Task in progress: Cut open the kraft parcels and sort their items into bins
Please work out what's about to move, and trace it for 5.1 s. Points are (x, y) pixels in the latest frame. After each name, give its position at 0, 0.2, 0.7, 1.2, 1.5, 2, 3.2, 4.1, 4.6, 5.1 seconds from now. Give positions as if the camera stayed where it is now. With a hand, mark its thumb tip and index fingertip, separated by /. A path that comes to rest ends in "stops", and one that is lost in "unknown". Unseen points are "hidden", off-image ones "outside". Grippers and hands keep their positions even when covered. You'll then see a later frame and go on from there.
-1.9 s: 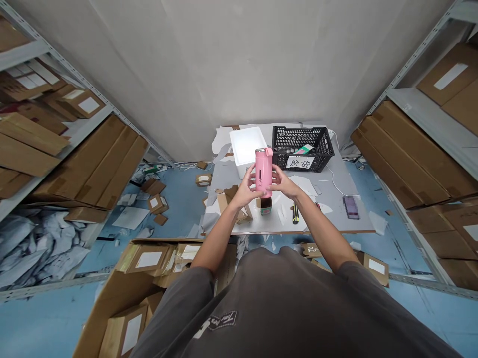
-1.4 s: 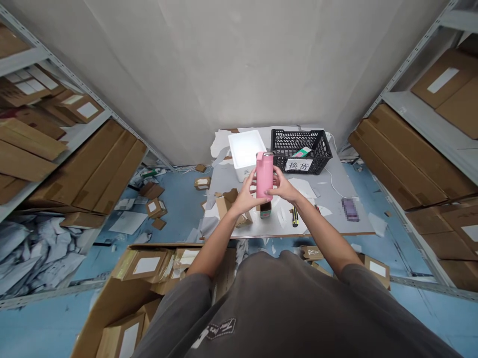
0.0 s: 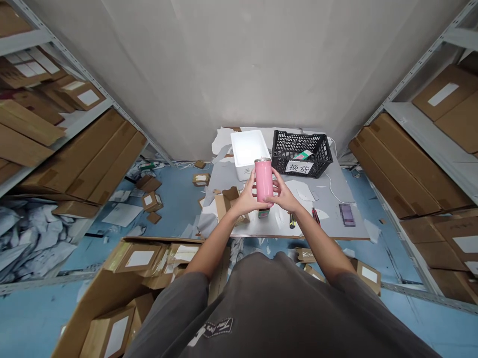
pink tumbler bottle: (264, 181) (263, 182) (265, 182) (264, 186) (265, 193) (264, 195) hidden hidden hidden hidden
left hand: (272, 206)/(253, 166) (271, 208)/(254, 167) (272, 206)/(254, 166) (266, 203)/(256, 169) (266, 181)/(267, 167) (262, 191)/(265, 183) (261, 204)/(263, 200) (263, 209)/(259, 200) (264, 212)/(261, 199) unknown
right hand: (263, 199)/(271, 167) (264, 200)/(271, 167) (263, 198)/(270, 167) (265, 199)/(270, 170) (264, 202)/(268, 177) (268, 216)/(269, 197) (267, 215)/(265, 204) (266, 208)/(266, 202) (265, 197)/(265, 200) (265, 215)/(266, 201)

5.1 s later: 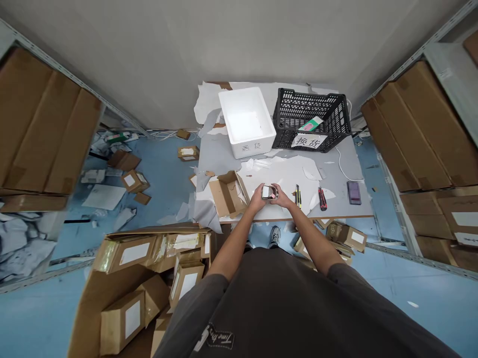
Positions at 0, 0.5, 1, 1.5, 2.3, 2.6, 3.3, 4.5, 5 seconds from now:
green and white product box: (268, 192) (267, 193) (297, 138) (288, 116) (299, 121) stops
open empty kraft box: (229, 195) (229, 195) (229, 195) (229, 195) (234, 192) (231, 191) (327, 188) hidden hidden
right hand: (270, 202)/(270, 185) (271, 199)/(268, 187) (304, 144)/(305, 127) (296, 118)/(298, 97) (249, 179)/(242, 160) (250, 208)/(243, 197) (335, 225)/(342, 215) (295, 221)/(294, 197) (164, 328)/(123, 337)

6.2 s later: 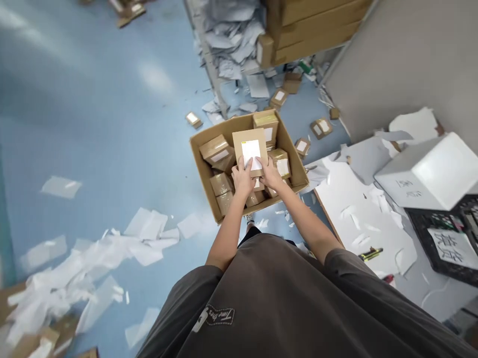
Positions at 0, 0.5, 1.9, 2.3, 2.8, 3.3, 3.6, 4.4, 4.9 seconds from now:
taped kraft parcel with white label: (251, 151) (383, 186) (367, 209) (369, 209) (366, 205) (363, 201) (372, 207) (374, 209) (364, 208)
left hand: (253, 178)/(252, 158) (353, 204)/(371, 189) (342, 211)/(350, 197) (345, 212)/(357, 207) (341, 207)/(349, 197) (339, 208)/(347, 200) (345, 212)/(348, 199) (356, 212)/(360, 206) (358, 200)/(369, 192)
right hand: (261, 179)/(256, 156) (354, 208)/(372, 190) (349, 219)/(364, 214) (349, 220)/(361, 213) (346, 219)/(355, 213) (350, 217)/(356, 210) (356, 220)/(365, 211) (360, 231)/(370, 223) (365, 248)/(365, 251)

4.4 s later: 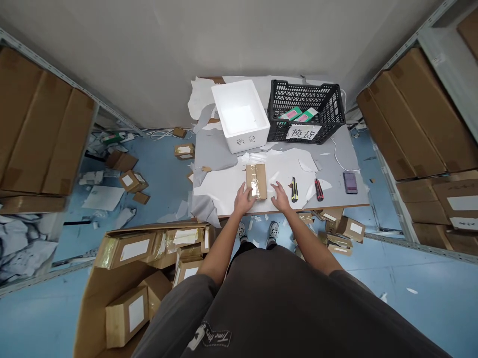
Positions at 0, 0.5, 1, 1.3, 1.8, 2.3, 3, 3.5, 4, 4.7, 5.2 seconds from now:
yellow and black utility knife: (294, 189) (294, 189) (263, 173) (254, 182) (274, 198) (283, 198) (282, 185) (281, 192) (281, 184) (280, 180) (284, 182)
left hand: (255, 196)/(252, 188) (249, 182)/(246, 168) (248, 187)/(242, 180) (249, 187)/(245, 181) (250, 186)/(247, 181) (266, 202)/(272, 194) (260, 189)/(265, 181) (260, 189)/(262, 173) (266, 182)/(269, 174) (266, 182)/(266, 176) (261, 179)/(262, 172)
right hand: (274, 197)/(270, 185) (295, 190)/(298, 189) (265, 177)/(263, 174) (254, 183)/(255, 181) (275, 203)/(275, 198) (285, 201)/(283, 199) (281, 186)/(281, 190) (273, 189)/(280, 193) (280, 183)/(281, 189) (278, 181)/(279, 179) (272, 181)/(280, 181)

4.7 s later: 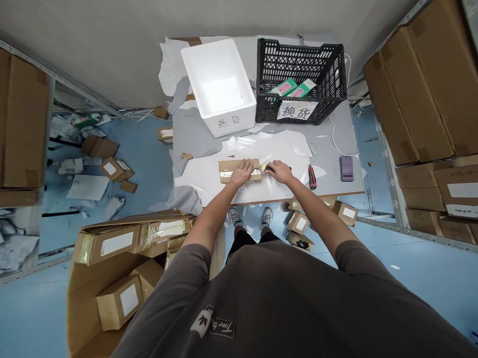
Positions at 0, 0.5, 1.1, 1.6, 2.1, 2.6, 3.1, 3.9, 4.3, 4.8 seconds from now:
taped kraft parcel with white label: (240, 171) (241, 171) (228, 169) (223, 167) (223, 164) stops
yellow and black utility knife: (269, 169) (272, 172) (243, 151) (241, 162) (252, 169) (251, 167) (252, 171) (252, 167) stops
left hand: (252, 172)/(253, 165) (246, 169)/(248, 161) (223, 171)/(216, 164) (225, 180)/(233, 176) (231, 175)/(234, 166) (231, 177)/(234, 163) (231, 178)/(235, 166) (234, 166)/(237, 158) (232, 165)/(240, 161) (229, 172)/(235, 165)
right hand: (266, 171)/(267, 168) (259, 172)/(268, 170) (232, 157)/(242, 154) (230, 166)/(240, 162) (249, 170)/(253, 173) (248, 169)/(251, 171) (245, 171)/(250, 173) (251, 165)/(254, 172) stops

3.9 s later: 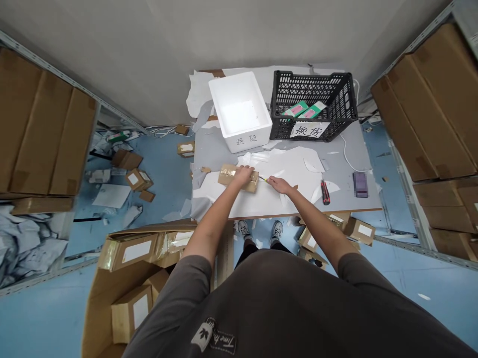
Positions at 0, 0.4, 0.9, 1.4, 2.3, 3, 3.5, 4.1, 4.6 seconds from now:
taped kraft parcel with white label: (238, 178) (239, 176) (238, 177) (239, 182) (239, 184) (239, 183) (241, 186) (247, 184) (239, 186)
yellow and black utility knife: (268, 181) (269, 180) (269, 181) (270, 184) (268, 182) (272, 182) (261, 181) (265, 188) (254, 188)
left hand: (250, 179)/(253, 172) (249, 178)/(256, 175) (246, 185)/(251, 179) (250, 183)/(250, 175) (251, 181)/(252, 178) (251, 181)/(252, 178) (243, 201)/(237, 182) (238, 192)/(239, 189) (234, 188)/(225, 177)
right hand: (267, 179)/(269, 185) (268, 180)/(269, 183) (268, 180)/(270, 184) (267, 185)/(268, 185) (265, 185)/(266, 182) (267, 182)/(270, 183) (248, 178)/(256, 179) (256, 184)/(259, 188) (244, 186)/(247, 187)

